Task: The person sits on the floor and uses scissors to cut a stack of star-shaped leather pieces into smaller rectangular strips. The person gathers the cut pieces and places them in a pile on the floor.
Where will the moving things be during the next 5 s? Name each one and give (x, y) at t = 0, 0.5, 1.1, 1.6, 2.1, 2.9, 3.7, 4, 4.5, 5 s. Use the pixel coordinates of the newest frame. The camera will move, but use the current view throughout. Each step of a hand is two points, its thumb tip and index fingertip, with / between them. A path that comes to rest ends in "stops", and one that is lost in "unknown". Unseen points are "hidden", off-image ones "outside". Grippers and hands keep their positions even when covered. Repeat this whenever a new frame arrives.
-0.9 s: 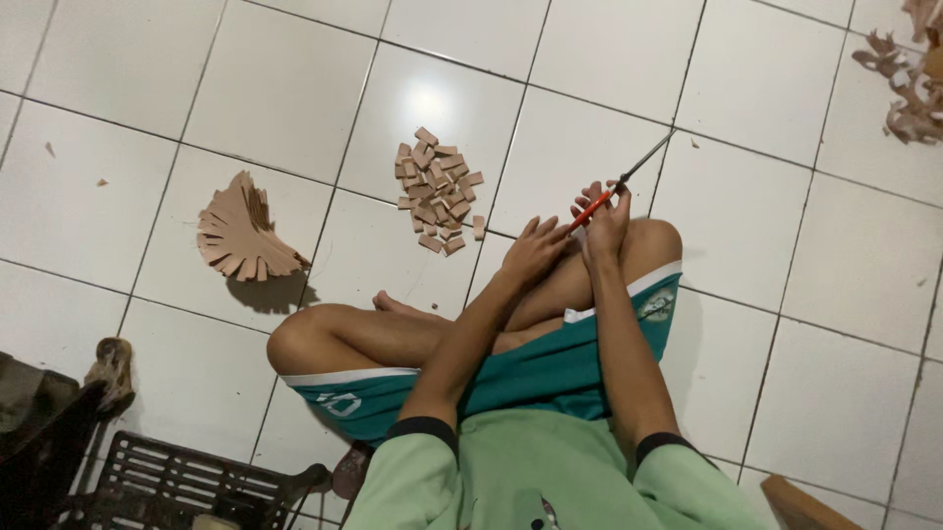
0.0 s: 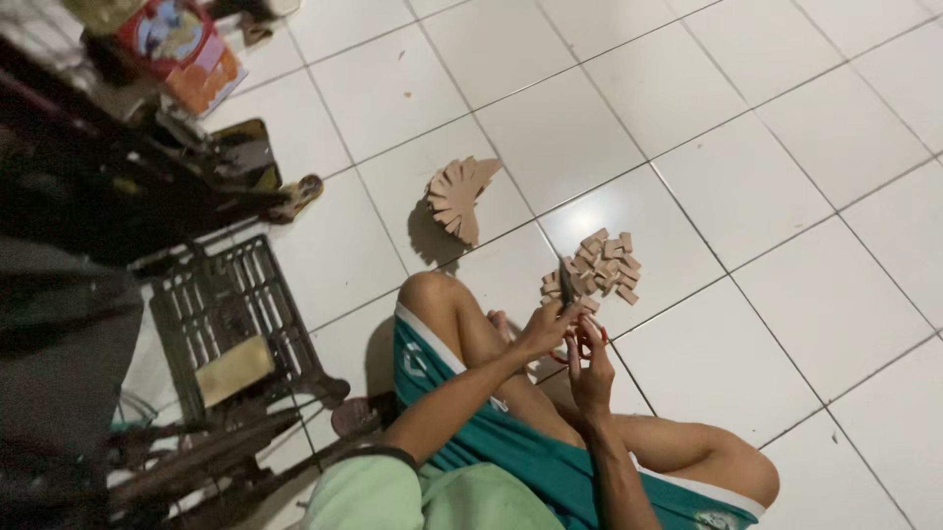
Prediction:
red-handled scissors: (573, 312) (342, 206) (373, 265) stops
pile of small rectangular leather strips: (598, 271) (598, 271) (598, 271) (593, 272) (583, 261) (613, 247) stops
left hand: (586, 297)/(581, 307) (345, 180)/(340, 185) (405, 193)/(343, 196) (475, 194)/(454, 199) (539, 226)/(541, 215) (654, 411)/(666, 359) (557, 72)/(543, 82) outside outside outside
right hand: (566, 337)/(586, 312) (570, 334)/(582, 323) (545, 334)/(618, 304) (549, 292)/(613, 250) (600, 239)/(618, 220) (599, 224)/(611, 204) (874, 237)/(851, 260) outside outside outside

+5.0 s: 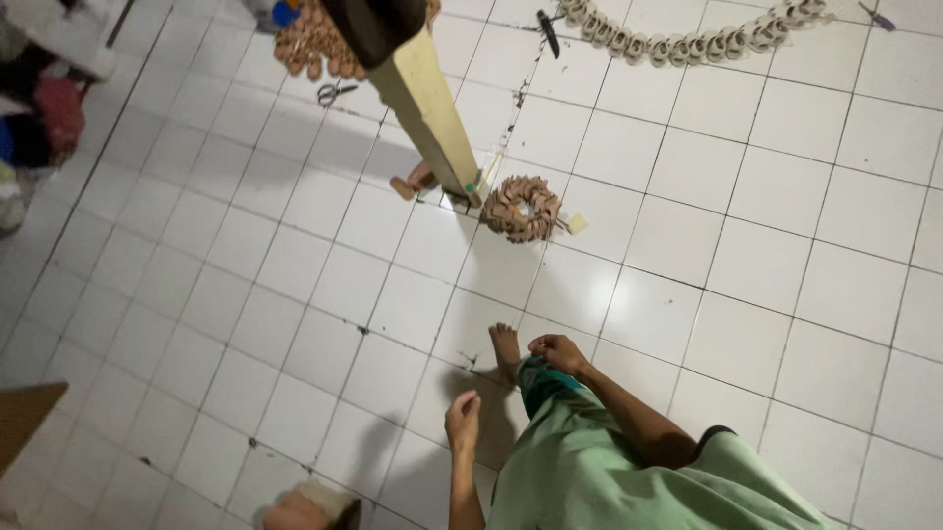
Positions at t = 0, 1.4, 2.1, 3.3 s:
clear glue bottle with green cap: (473, 196) (512, 282) outside outside
left hand: (481, 369)/(476, 363) (505, 273)/(509, 264) outside/(561, 529) outside
right hand: (522, 332)/(519, 334) (524, 270)/(502, 278) outside outside

